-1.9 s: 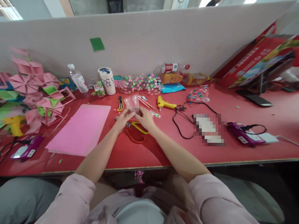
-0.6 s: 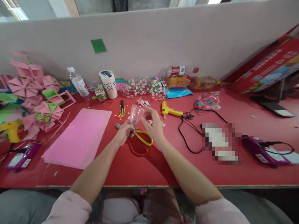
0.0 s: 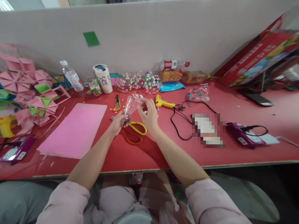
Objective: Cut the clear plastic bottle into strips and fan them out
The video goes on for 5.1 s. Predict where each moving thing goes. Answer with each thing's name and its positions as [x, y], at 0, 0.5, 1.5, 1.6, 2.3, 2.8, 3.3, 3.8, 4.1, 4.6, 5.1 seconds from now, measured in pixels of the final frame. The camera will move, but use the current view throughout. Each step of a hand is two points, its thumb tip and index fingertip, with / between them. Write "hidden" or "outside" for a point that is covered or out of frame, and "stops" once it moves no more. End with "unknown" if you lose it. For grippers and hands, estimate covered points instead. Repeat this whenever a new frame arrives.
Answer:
clear plastic bottle top cut into strips: [131, 106] [130, 101] [131, 107] stops
left hand: [128, 115]/[127, 114] [131, 110]/[127, 110] [131, 116]/[130, 116] [130, 115]/[130, 117] [130, 115]/[130, 116] [131, 115]/[131, 116] [129, 114]/[130, 117] [131, 115]/[132, 115] stops
right hand: [139, 106]/[137, 100] [135, 102]/[137, 101] [133, 114]/[132, 115] [132, 114]/[131, 115] [132, 115]/[131, 116] [131, 115]/[130, 117] [130, 116]/[129, 118] [131, 114]/[128, 115] [135, 111]/[132, 110] stops

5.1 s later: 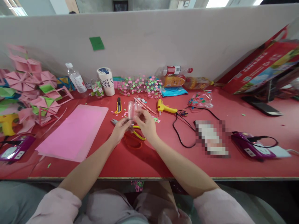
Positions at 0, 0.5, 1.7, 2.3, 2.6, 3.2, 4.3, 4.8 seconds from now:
right hand: [136, 117]/[134, 112] [134, 119]/[133, 119] [132, 120]/[131, 122] [136, 117]/[133, 115] [136, 117]/[133, 115] [136, 117]/[133, 113] [141, 112]/[141, 108] [144, 109]/[142, 107]

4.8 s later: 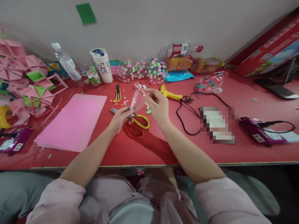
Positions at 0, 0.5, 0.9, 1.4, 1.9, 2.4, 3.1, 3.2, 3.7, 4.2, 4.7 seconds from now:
right hand: [146, 95]/[144, 92] [146, 95]/[145, 98] [143, 95]/[142, 97] [137, 103]/[131, 102] [135, 105]/[131, 105] [135, 106]/[132, 104] [134, 106]/[131, 106] [133, 107]/[130, 106] [140, 102]/[135, 102] [138, 102]/[136, 98] [144, 95]/[142, 93]

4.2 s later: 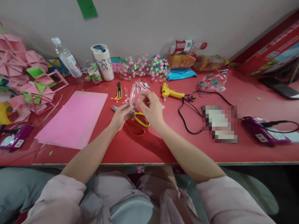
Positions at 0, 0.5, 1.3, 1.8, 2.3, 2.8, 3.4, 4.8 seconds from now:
right hand: [139, 100]/[138, 95] [146, 93]/[145, 90] [136, 104]/[134, 105] [135, 107]/[132, 109] [135, 104]/[133, 105] [144, 97]/[141, 90] [146, 93]/[145, 91] [137, 102]/[135, 104]

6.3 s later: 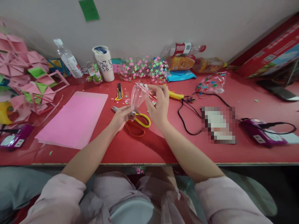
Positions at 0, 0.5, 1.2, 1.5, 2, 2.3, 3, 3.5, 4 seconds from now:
right hand: [146, 95]/[145, 88] [148, 94]/[146, 93] [142, 99]/[141, 99] [137, 104]/[134, 106] [136, 106]/[134, 108] [135, 106]/[133, 108] [136, 105]/[133, 106] [146, 93]/[145, 91] [147, 92]/[146, 94]

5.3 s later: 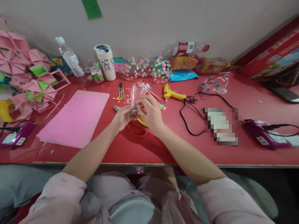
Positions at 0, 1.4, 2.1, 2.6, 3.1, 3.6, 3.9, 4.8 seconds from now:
right hand: [138, 105]/[135, 107] [137, 105]/[135, 105] [148, 94]/[148, 90] [150, 92]/[148, 91] [148, 94]/[147, 97] [139, 100]/[138, 93] [149, 93]/[147, 88] [142, 100]/[141, 99]

